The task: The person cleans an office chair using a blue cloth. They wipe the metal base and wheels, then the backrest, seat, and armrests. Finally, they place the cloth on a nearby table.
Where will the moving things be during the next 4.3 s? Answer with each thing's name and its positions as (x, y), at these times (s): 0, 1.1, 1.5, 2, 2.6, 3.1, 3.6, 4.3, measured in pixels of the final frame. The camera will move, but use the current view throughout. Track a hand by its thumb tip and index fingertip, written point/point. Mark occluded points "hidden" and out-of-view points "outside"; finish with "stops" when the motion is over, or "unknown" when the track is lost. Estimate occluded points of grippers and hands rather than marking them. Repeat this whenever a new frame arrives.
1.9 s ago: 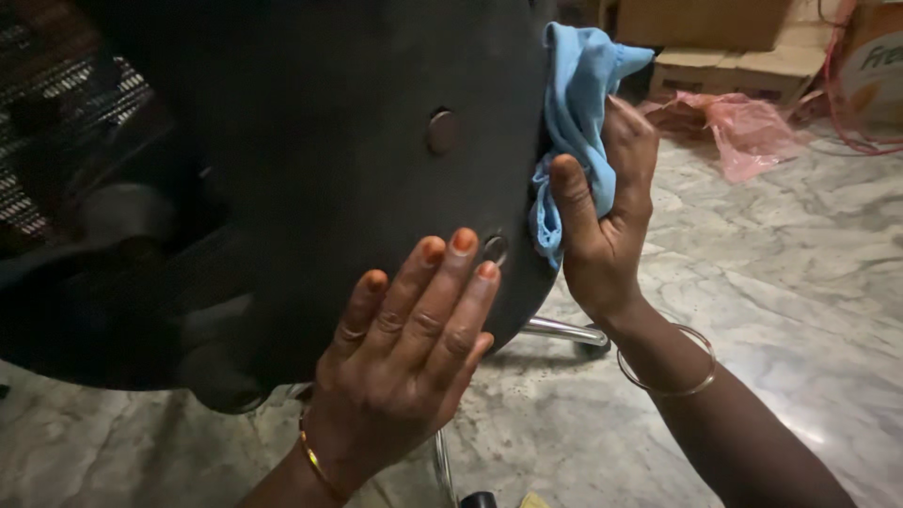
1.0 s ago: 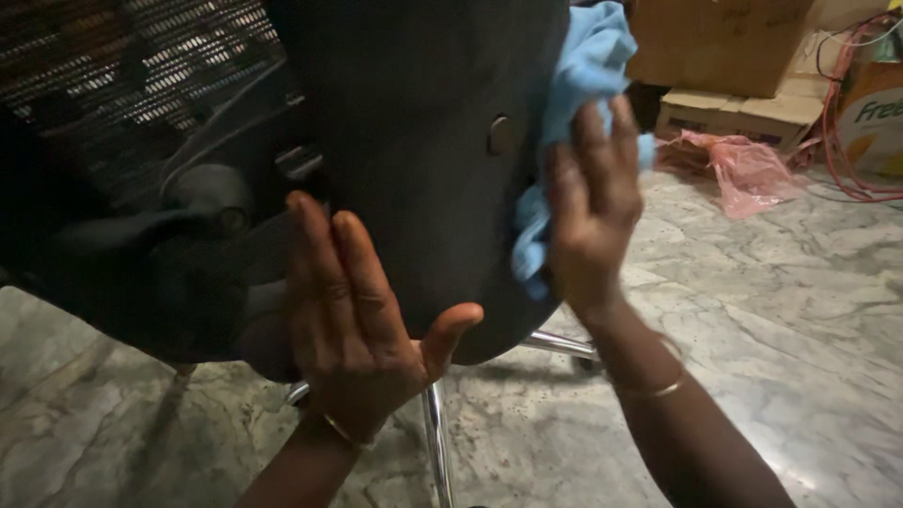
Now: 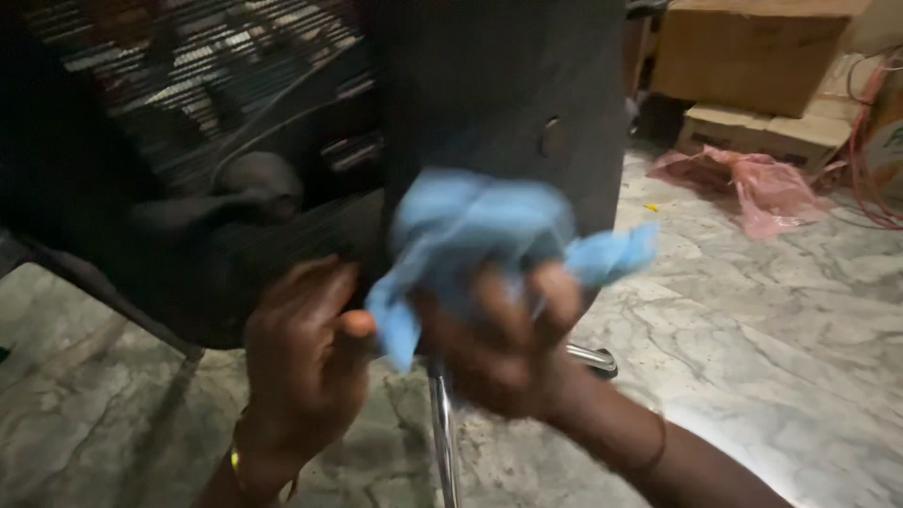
blue cloth: (483, 233) (532, 219) (478, 257) (388, 280) (294, 322) (144, 200) (138, 204) outside
black office chair with mesh back: (339, 162) (341, 158) (361, 151) (362, 154) (361, 163) (402, 141) (377, 119) (293, 17)
left hand: (363, 313)/(368, 278) (402, 331)/(344, 257) (96, 350)/(93, 225) (113, 278)/(177, 241) (120, 280)/(178, 249) (131, 313)/(183, 250) (67, 364)/(192, 235) outside
right hand: (439, 326)/(425, 297) (501, 279)/(490, 243) (419, 328)/(405, 304) (288, 363)/(244, 334) (258, 425)/(213, 417) (95, 318)/(53, 284) (107, 325)/(59, 257) (57, 125)/outside

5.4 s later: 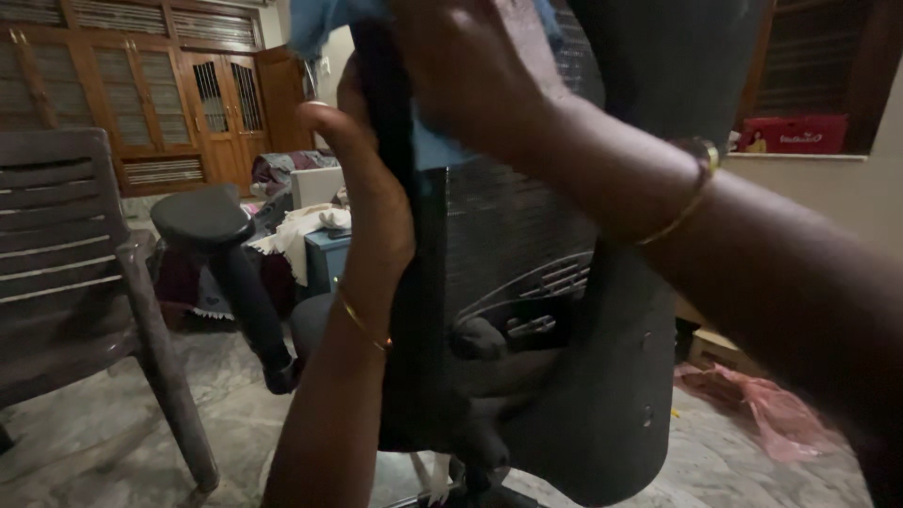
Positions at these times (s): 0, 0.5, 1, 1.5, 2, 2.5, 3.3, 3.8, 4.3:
blue cloth: (416, 78) (433, 169) (396, 69) (422, 181) (393, 103) (473, 328) (485, 374) (504, 370) (483, 351)
black office chair with mesh back: (515, 254) (538, 247) (507, 258) (515, 307) (513, 287) (509, 239) (508, 257) (509, 255) (498, 249)
left hand: (312, 140)/(350, 59) (296, 159)/(347, 73) (288, 148)/(324, 73) (261, 140)/(367, 81) (263, 150)/(361, 75) (358, 270)/(358, 178) (451, 301)/(381, 222) (462, 299)/(399, 234) (436, 290)/(400, 241)
right hand: (389, 50)/(374, 19) (425, 214)/(400, 180) (423, 84)/(379, 16) (435, 205)/(381, 187) (435, 129)/(383, 68) (454, 345)/(418, 307) (461, 388)/(460, 348) (477, 383)/(460, 340) (459, 361)/(458, 321)

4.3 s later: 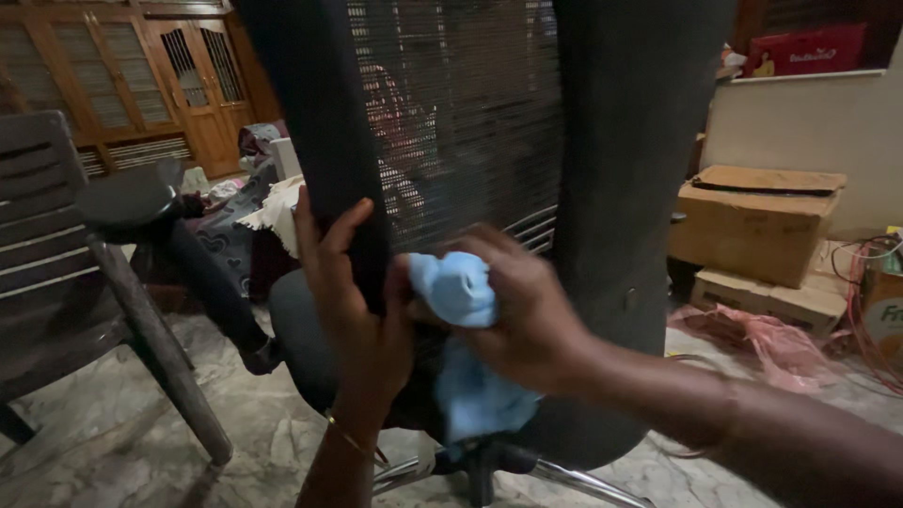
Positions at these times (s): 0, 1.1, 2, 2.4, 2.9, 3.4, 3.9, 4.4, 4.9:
blue cloth: (466, 317) (308, 91) outside (363, 78) (403, 15) outside (465, 4) (468, 68) (381, 65)
black office chair with mesh back: (473, 205) (483, 226) (478, 222) (480, 225) (481, 185) (489, 182) (468, 179) (488, 199) (492, 235)
left hand: (405, 256)/(362, 204) (267, 267)/(342, 215) (205, 50)/outside (192, 56)/(310, 30) (385, 36)/(323, 16) (389, 9)/outside (353, 58)/(325, 59) (358, 85)/(301, 57) (381, 137)/(315, 107)
right hand: (440, 330)/(436, 287) (346, 81)/(278, 57) (331, 0)/outside (357, 137)/(311, 126) unknown

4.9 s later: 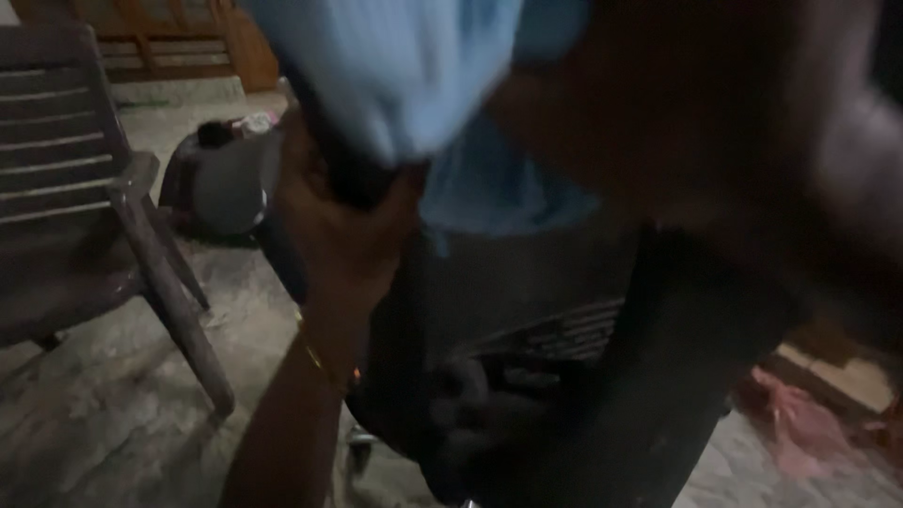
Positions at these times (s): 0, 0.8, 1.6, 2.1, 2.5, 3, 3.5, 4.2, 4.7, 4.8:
blue cloth: (444, 92) (406, 57) hidden (126, 163) hidden outside outside outside outside outside
black office chair with mesh back: (543, 303) (675, 32) hidden (801, 34) hidden hidden outside hidden hidden hidden
left hand: (427, 153)/(349, 99) (397, 197)/(389, 161) unknown
right hand: (515, 151)/(534, 37) (460, 127)/outside unknown

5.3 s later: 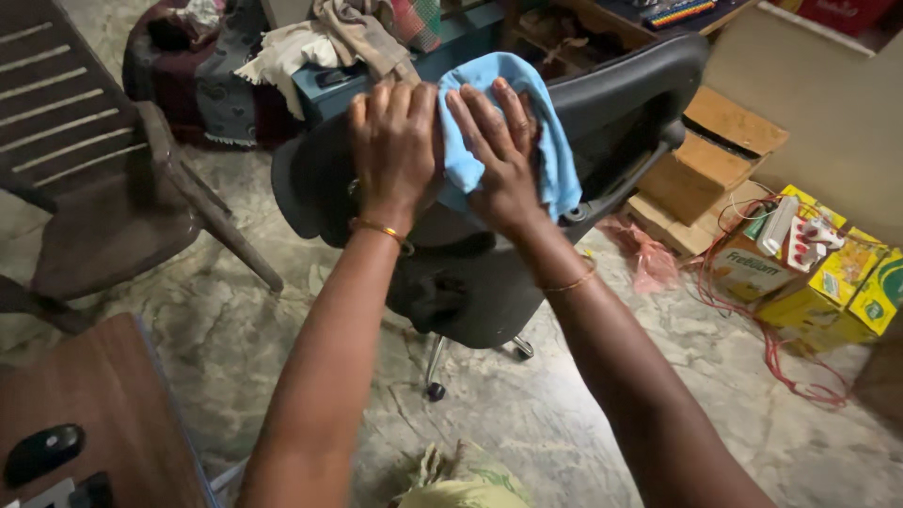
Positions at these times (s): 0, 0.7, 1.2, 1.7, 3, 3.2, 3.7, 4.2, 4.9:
blue cloth: (508, 130) (591, 97) (621, 80) (612, 82) (671, 112) (660, 117) (659, 124) (626, 164) (616, 166)
black office chair with mesh back: (466, 219) (489, 194) (489, 192) (470, 202) (537, 191) (530, 191) (527, 192) (517, 198) (511, 207)
left hand: (442, 104)/(432, 92) (451, 88)/(436, 92) (462, 95)/(437, 82) (561, 89)/(559, 69) (606, 83)/(560, 82) (604, 83)/(559, 84) (599, 79)/(554, 80) (591, 113)/(555, 58) (592, 108)/(556, 58)
right hand: (459, 154)/(453, 100) (536, 115)/(617, 62) (626, 60)/(653, 24) (601, 97)/(626, 57) (704, 66)/(688, 66) (699, 66)/(674, 93) (702, 65)/(676, 88) (656, 132)/(656, 152) (624, 189)/(640, 144)

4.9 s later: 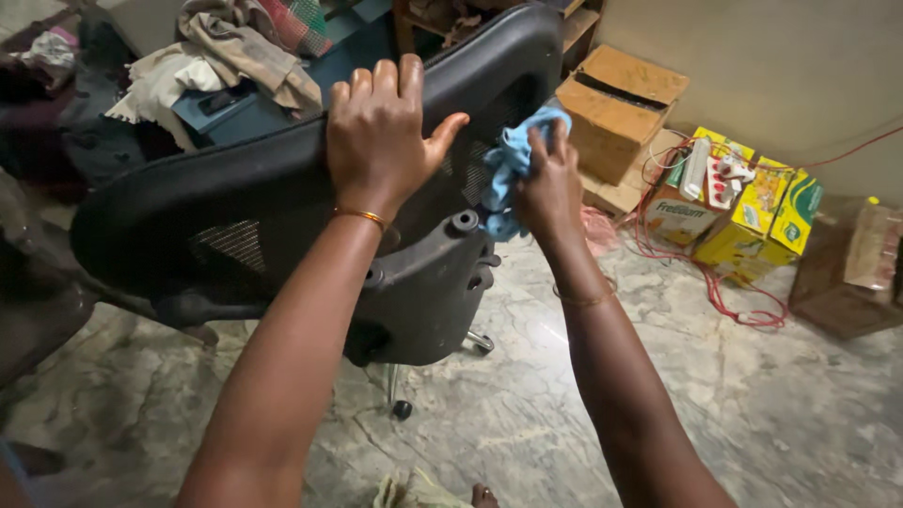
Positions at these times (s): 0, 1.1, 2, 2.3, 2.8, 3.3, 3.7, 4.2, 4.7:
blue cloth: (515, 162) (526, 171) (548, 154) (538, 169) (545, 156) (515, 197) (506, 213) (494, 215) (444, 233)
black office chair with mesh back: (395, 240) (360, 237) (378, 219) (378, 221) (376, 224) (382, 225) (377, 226) (365, 214) (360, 217)
left hand: (461, 116)/(405, 68) (501, 168)/(483, 82) (531, 220)/(510, 152) (536, 220)/(507, 143) (520, 216)/(494, 144) (510, 272)/(452, 200) (502, 275)/(452, 199) (453, 281)/(402, 218) (419, 279)/(395, 205)
right hand: (527, 186)/(535, 136) (545, 165)/(551, 138) (568, 147)/(573, 114) (540, 190)/(550, 158) (548, 181)/(540, 132) (510, 228)/(500, 202) (514, 247)/(500, 216) (501, 248)/(486, 203) (439, 275)/(424, 230)

